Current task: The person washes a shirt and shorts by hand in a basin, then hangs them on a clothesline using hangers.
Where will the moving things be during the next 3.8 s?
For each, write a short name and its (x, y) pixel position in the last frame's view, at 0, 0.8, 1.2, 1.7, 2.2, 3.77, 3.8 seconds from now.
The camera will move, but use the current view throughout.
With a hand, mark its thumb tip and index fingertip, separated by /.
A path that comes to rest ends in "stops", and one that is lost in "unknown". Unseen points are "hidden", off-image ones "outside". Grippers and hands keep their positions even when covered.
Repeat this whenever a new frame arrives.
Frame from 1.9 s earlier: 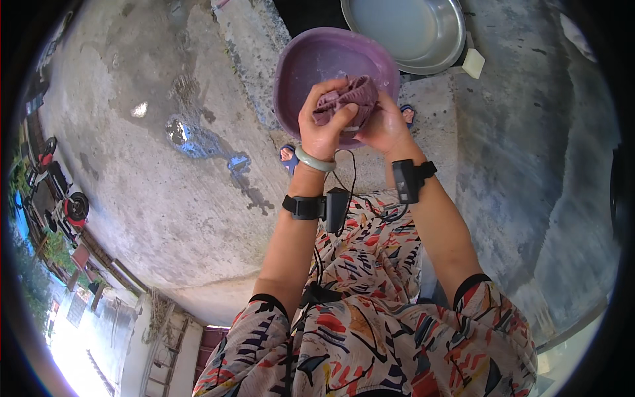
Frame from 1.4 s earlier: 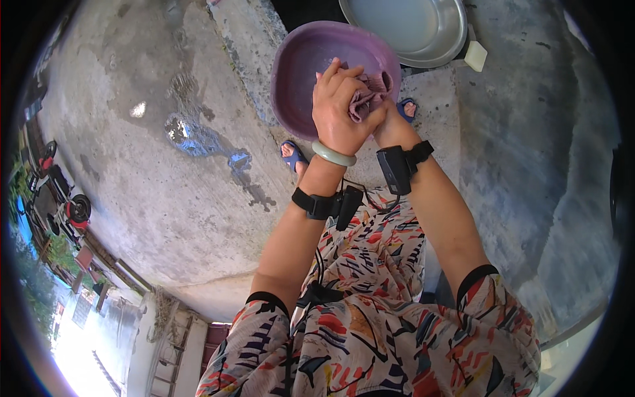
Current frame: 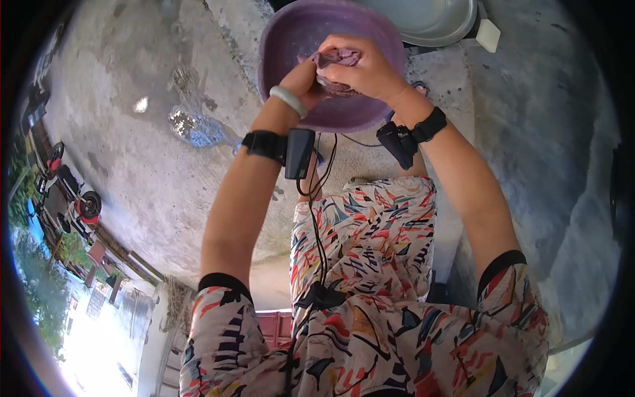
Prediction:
mauve shorts: (337, 67) (410, 68) (384, 41) (409, 61) (386, 54) (210, 312) (206, 314)
left hand: (326, 50)/(338, 51) (372, 35)/(378, 51) (376, 7)/(391, 12) (419, 59)/(424, 44) (358, 10)/(378, 13) (210, 324)/(209, 316) (207, 326)/(206, 318)
right hand: (324, 72)/(322, 61) (431, 30)/(423, 31) (350, 37)/(374, 29) (383, 80)/(403, 74) (362, 100)/(371, 68) (97, 262)/(118, 279) (94, 259)/(113, 275)

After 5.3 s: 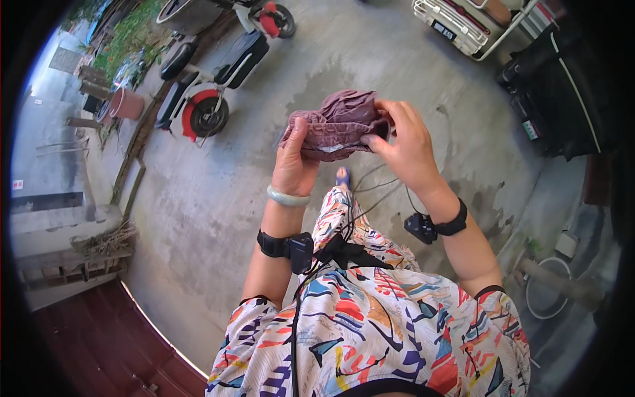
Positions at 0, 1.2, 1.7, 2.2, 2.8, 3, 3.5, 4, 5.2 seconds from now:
mauve shorts: (337, 127) (207, 101) outside outside outside outside outside outside outside
left hand: (293, 120)/(310, 116) (182, 90)/(186, 85) outside outside outside outside outside outside outside
right hand: (368, 140)/(376, 108) (241, 68)/(242, 64) outside outside outside outside outside outside outside

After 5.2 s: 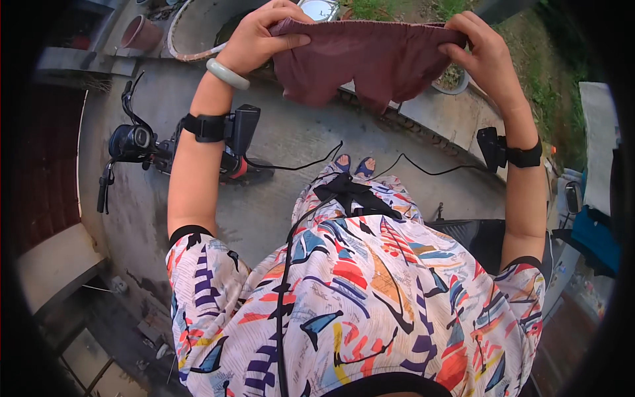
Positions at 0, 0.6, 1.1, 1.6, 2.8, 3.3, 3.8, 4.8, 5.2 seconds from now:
mauve shorts: (362, 60) (351, 69) (359, 71) (324, 37) hidden hidden (332, 98) (384, 95) (400, 84)
purple wire hanger: hidden hidden hidden hidden hidden hidden hidden (452, 67) (440, 50)
left hand: (307, 42)/(313, 25) (290, 45)/(266, 26) (315, 29)/(299, 16) (279, 43)/(273, 34) unknown
right hand: (447, 45)/(453, 33) (440, 57)/(451, 43) (484, 111)/(491, 89) unknown

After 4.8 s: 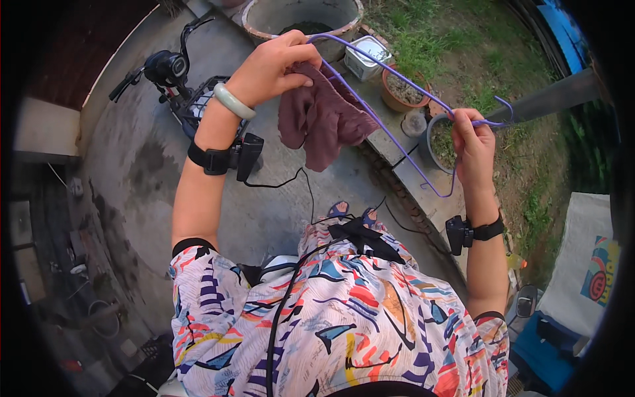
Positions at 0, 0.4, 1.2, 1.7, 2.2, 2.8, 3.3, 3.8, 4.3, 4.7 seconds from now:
mauve shorts: (323, 114) (332, 102) (358, 102) (380, 90) (372, 97) (437, 88) (452, 108) (458, 108) (419, 88) (414, 89)
purple wire hanger: (412, 109) (413, 100) (396, 65) (406, 51) (399, 20) (456, 26) (492, 90) (502, 111) hidden hidden
left hand: (306, 82)/(311, 64) (321, 68)/(313, 29) (351, 32)/(352, 54) (351, 8)/(353, 42) outside/(319, 21) outside/(362, 20) (461, 18)/(450, 45) (470, 38)/(457, 52) (442, 25)/(427, 39) (425, 21)/(411, 37)
right hand: (459, 114)/(454, 116) (468, 104)/(460, 104) (468, 48)/(463, 52) (399, 114)/(401, 92) (421, 126)/(423, 112) (481, 120)/(490, 112) (549, 133)/(564, 130) (562, 150)/(565, 145) unknown

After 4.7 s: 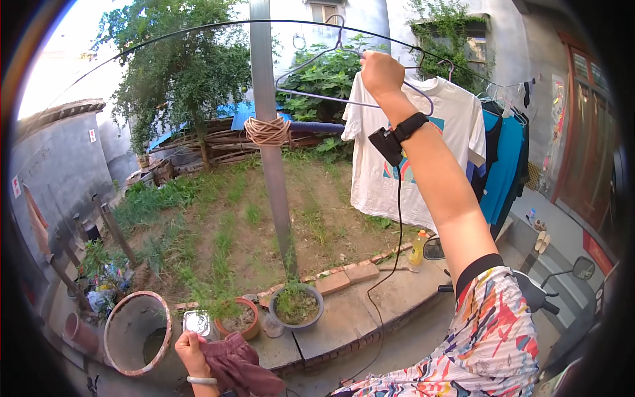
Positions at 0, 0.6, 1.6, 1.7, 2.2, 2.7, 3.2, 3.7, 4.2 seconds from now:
mauve shorts: (239, 365) (245, 361) (259, 363) (259, 358) (252, 362) (240, 378) (218, 391) (228, 388) (235, 384)
purple wire hanger: (347, 77) (348, 96) (348, 96) (348, 96) hidden hidden hidden hidden hidden
white printed T-shirt: (397, 159) (397, 159) (419, 178) (413, 194) (342, 260) (288, 326) (271, 333) (274, 328) (267, 356)
dark brown hanger: (418, 66) (418, 66) (441, 112) (431, 132) (357, 199) (286, 284) (283, 296) (237, 295) (230, 306)
left hand: (191, 330)/(200, 343) (191, 327)/(198, 341) (197, 328)/(204, 344) (198, 324)/(203, 340) (215, 320)/(211, 315) (207, 330)/(209, 323) (160, 347)/(170, 347) (189, 341)/(198, 344) (198, 344)/(204, 345)
right hand: (364, 64)/(366, 66) (449, 68)/(450, 67) (448, 123)/(448, 127) (440, 144)/(439, 147) (372, 209)/(373, 212) (293, 284)/(298, 281) (302, 287)/(315, 286) (249, 298)/(253, 299) (212, 277)/(211, 286)

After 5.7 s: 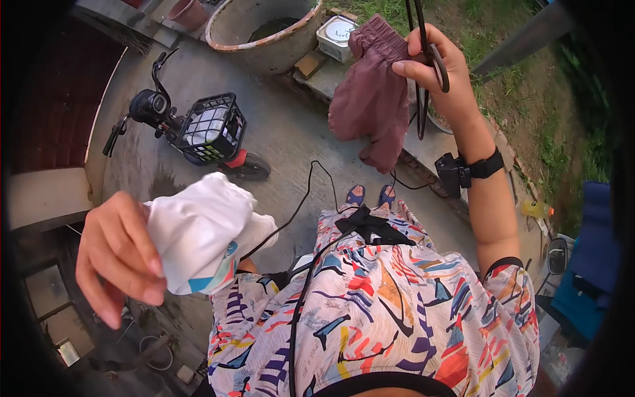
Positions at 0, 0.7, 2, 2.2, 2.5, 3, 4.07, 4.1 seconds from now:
mauve shorts: (373, 94) (337, 122) (324, 116) (320, 126) (316, 130) (297, 127) (331, 161) (329, 160)
white printed T-shirt: (206, 236) (297, 204) (293, 212) (291, 212) (295, 215) (304, 247) (329, 248) (329, 247)
dark brown hanger: (424, 65) (306, 87) (373, 56) (392, 83) (379, 153) (369, 136) (388, 136) (387, 136)
left hand: (105, 299)/(115, 301) (306, 90)/(307, 93) (277, 102)/(277, 103) (268, 107)/(270, 109) (280, 110)/(275, 112) (291, 147)/(283, 139) (323, 174)/(311, 167) (324, 175)/(312, 168)
right hand: (398, 64)/(415, 51) (332, 106)/(317, 83) (367, 68)/(369, 60) (404, 100)/(399, 98) (400, 165)/(399, 171) (369, 137)/(365, 149) (365, 164)/(354, 143) (360, 164)/(347, 143)

